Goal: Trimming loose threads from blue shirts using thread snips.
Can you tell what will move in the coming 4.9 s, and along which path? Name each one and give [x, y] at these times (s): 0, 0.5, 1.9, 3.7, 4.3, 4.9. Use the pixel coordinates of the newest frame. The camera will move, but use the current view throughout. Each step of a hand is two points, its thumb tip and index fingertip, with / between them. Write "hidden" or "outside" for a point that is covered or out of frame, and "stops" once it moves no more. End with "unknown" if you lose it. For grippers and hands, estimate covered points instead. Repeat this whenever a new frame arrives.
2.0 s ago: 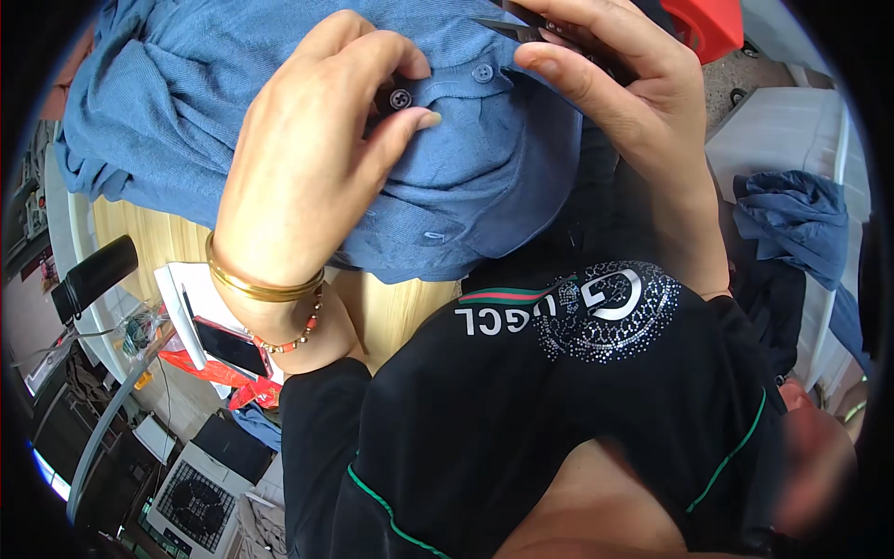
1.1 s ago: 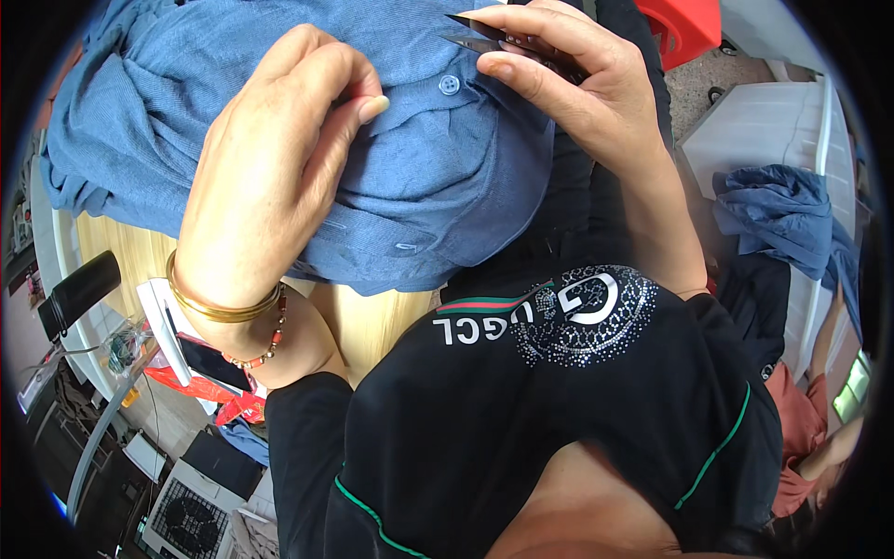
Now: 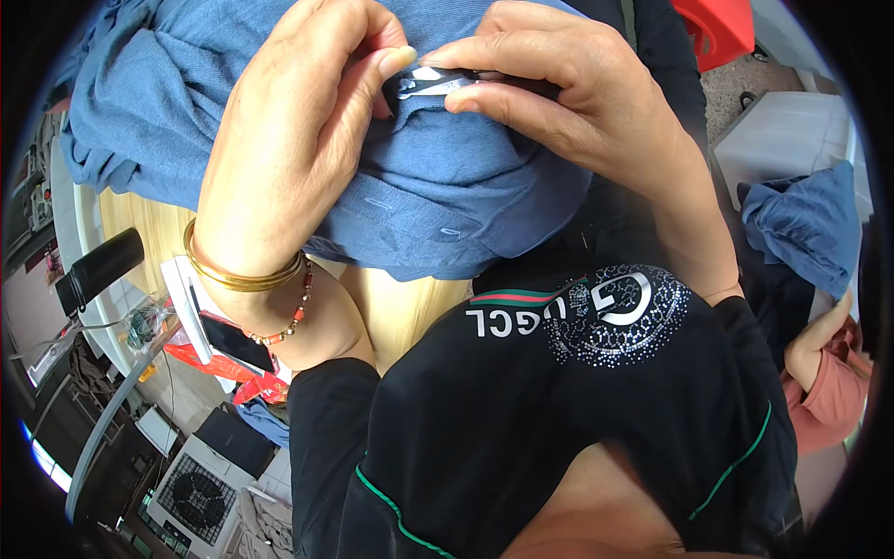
black thread snips: [461, 81] [472, 75] [650, 62] hidden [695, 68] outside
blue button shirt: [398, 154] [378, 158] hidden hidden hidden hidden
blue button shirt: hidden hidden hidden hidden [423, 116] [445, 55]
left hand: [400, 61]/[392, 55] [375, 48]/[369, 39] unknown
right hand: [472, 101]/[451, 62] [487, 98]/[471, 63] [662, 79]/[651, 60] unknown

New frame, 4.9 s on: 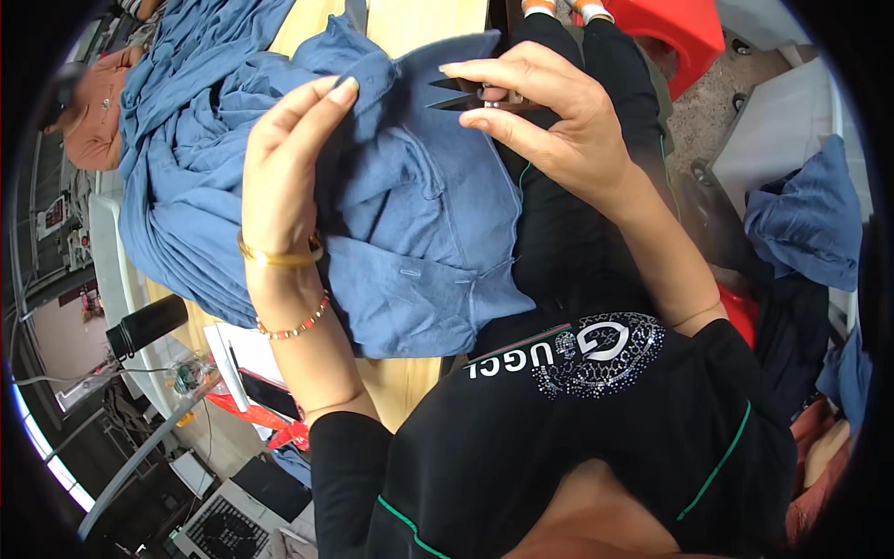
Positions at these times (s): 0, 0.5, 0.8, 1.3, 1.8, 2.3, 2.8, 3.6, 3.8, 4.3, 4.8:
black thread snips: [482, 96] [427, 112] [411, 108] [413, 121] [396, 152] [394, 151] [388, 164] [374, 171] [389, 164] [394, 158] [346, 210]
blue button shirt: [363, 196] [363, 208] [353, 213] [352, 227] [337, 229] [333, 232] [335, 234] [336, 232] [335, 234] [324, 258] [308, 270]
left hand: [344, 94]/[360, 82] [359, 125]/[379, 107] [362, 136]/[378, 116] [336, 173]/[333, 165] [330, 157]/[341, 163] [330, 159]/[341, 165] [331, 160]/[340, 167] [337, 163]/[344, 165] [334, 163]/[341, 165] [299, 232]/[276, 214] [287, 205]/[290, 203]
right hand: [472, 121]/[450, 76] [426, 124]/[399, 90] [424, 114]/[400, 76] [422, 141]/[395, 97] [404, 167]/[368, 136] [400, 167]/[371, 138] [398, 180]/[371, 144] [393, 196]/[364, 168] [396, 177]/[373, 146] [399, 174]/[376, 139] [361, 216]/[321, 187]

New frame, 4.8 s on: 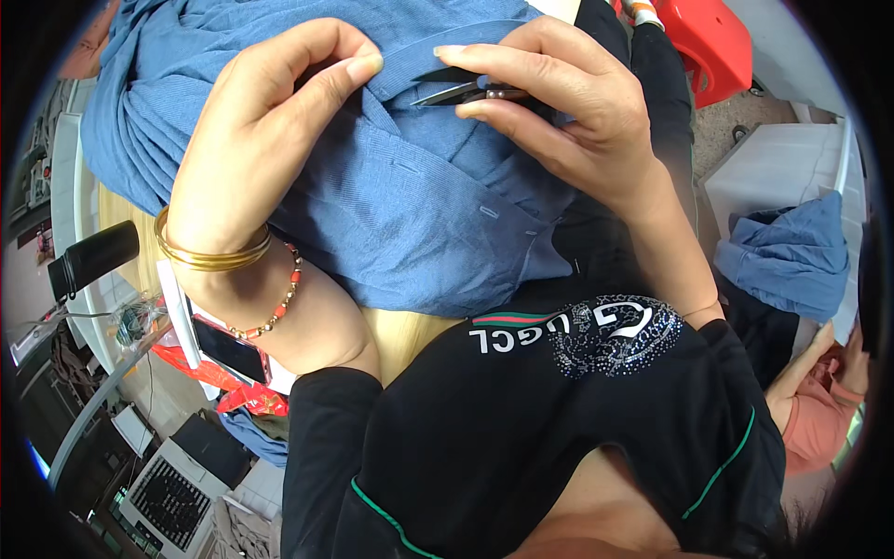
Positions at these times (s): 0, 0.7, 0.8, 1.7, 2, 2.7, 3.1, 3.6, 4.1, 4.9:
black thread snips: [475, 92] [439, 77] [438, 78] [509, 87] [508, 95] [496, 96] [471, 91] [446, 94] [439, 92] [648, 93]
blue button shirt: [363, 168] [358, 166] [357, 167] [366, 179] [370, 183] [377, 179] [377, 173] [361, 169] [362, 164] [431, 115]
left hand: [365, 69]/[360, 74] [365, 55]/[372, 61] [367, 56]/[374, 62] [360, 139]/[357, 116] [372, 139]/[376, 109] [375, 112]/[362, 109] [377, 87]/[370, 91] [372, 83]/[367, 88] [372, 80]/[367, 81] [391, 186]/[432, 81]
right hand: [483, 109]/[457, 50] [455, 94]/[441, 41] [453, 94]/[439, 40] [499, 119]/[477, 65] [501, 125]/[476, 78] [503, 122]/[481, 64] [482, 125]/[462, 78] [458, 112]/[441, 68] [451, 108]/[438, 70] [655, 109]/[641, 83]

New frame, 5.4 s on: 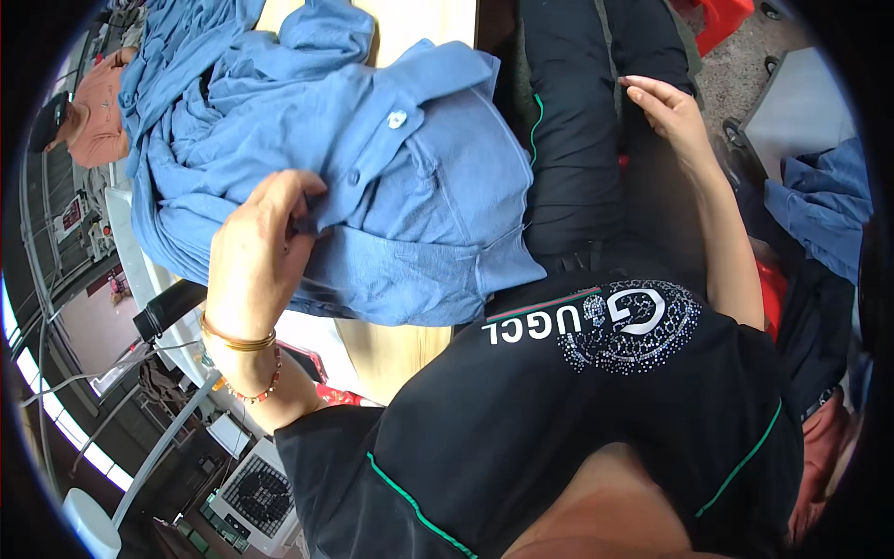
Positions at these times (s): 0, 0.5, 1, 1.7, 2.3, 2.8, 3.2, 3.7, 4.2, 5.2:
black thread snips: [624, 84] [632, 101] [631, 110] [627, 104] [637, 122] [631, 116] [631, 123] [622, 194] hidden hidden
blue button shirt: [349, 161] [349, 156] [403, 173] [408, 172] [303, 162] [209, 41] hidden hidden hidden hidden
blue button shirt: hidden hidden hidden hidden [413, 102] [413, 102] [413, 102] [411, 248] [431, 267] [431, 267]
left hand: [302, 241]/[315, 189] [352, 241]/[327, 209] [392, 140]/[377, 126] [404, 158]/[379, 125] [59, 126]/[94, 60] unknown
right hand: [634, 92]/[626, 80] [632, 111]/[626, 96] [634, 121]/[627, 102] [628, 117]/[621, 96] [635, 133]/[633, 111] [634, 129]/[630, 109] [629, 138]/[619, 116] [595, 220]/[571, 193] [636, 185]/[622, 150] [595, 240]/[619, 85]

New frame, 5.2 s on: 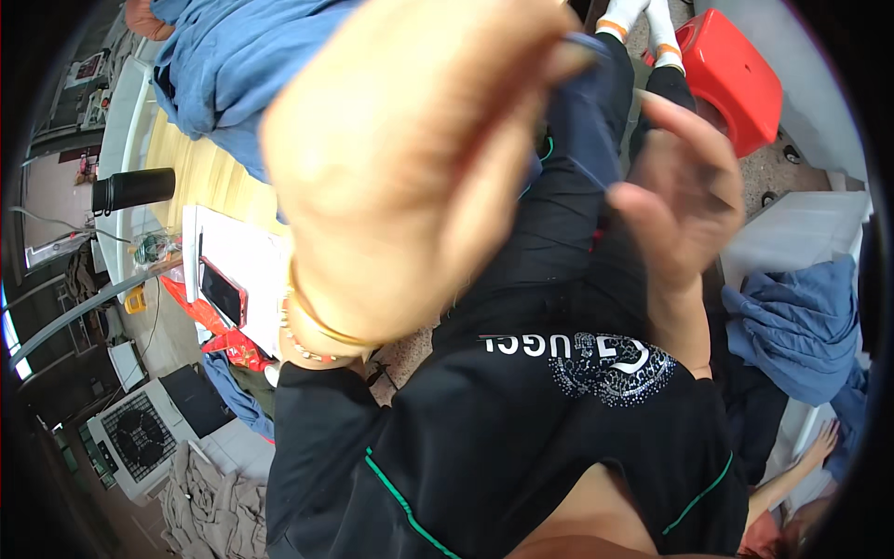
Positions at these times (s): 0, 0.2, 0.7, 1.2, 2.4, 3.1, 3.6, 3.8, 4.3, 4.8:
black thread snips: hidden [777, 230] [561, 139] [555, 140] [546, 150] [590, 144] [539, 90] [512, 66] [472, 76] [474, 57]
blue button shirt: [244, 84] [386, 90] [356, 75] [363, 88] [356, 117] [338, 111] [308, 70] [301, 75] [305, 79] [288, 94]
left hand: [522, 55]/[543, 31] [615, 195]/[649, 177] [496, 96]/[495, 82] [503, 106]/[509, 87] [500, 118]/[512, 104] [489, 144]/[500, 122] [393, 86]/[414, 74] [394, 81]/[420, 74] [400, 83]/[424, 85] [407, 71]/[413, 54]
right hand: [593, 195]/[644, 90] [711, 200]/[740, 111] [556, 158]/[559, 107] [548, 156]/[542, 113] [555, 148]/[548, 133] [538, 162]/[551, 145] [528, 28]/[545, 14] [483, 94]/[473, 31] [466, 98]/[444, 54] [452, 78]/[443, 49]

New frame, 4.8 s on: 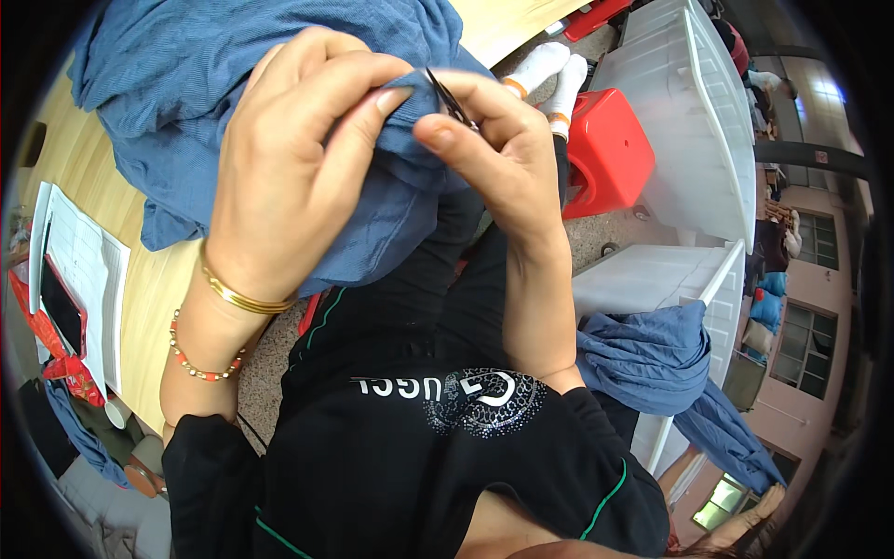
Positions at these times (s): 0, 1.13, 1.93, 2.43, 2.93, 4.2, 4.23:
black thread snips: [455, 108] [398, 74] [505, 108] [564, 207] [527, 226] hidden hidden
blue button shirt: [223, 63] [199, 52] [243, 26] hidden outside hidden hidden
left hand: [378, 93]/[391, 75] [321, 55]/[344, 54] [335, 110]/[376, 12] unknown
right hand: [424, 122]/[422, 83] [386, 106]/[390, 40] [482, 120]/[494, 79] [556, 214]/[566, 194] [520, 236]/[526, 216] [570, 221]/[567, 204] [570, 222]/[566, 205]

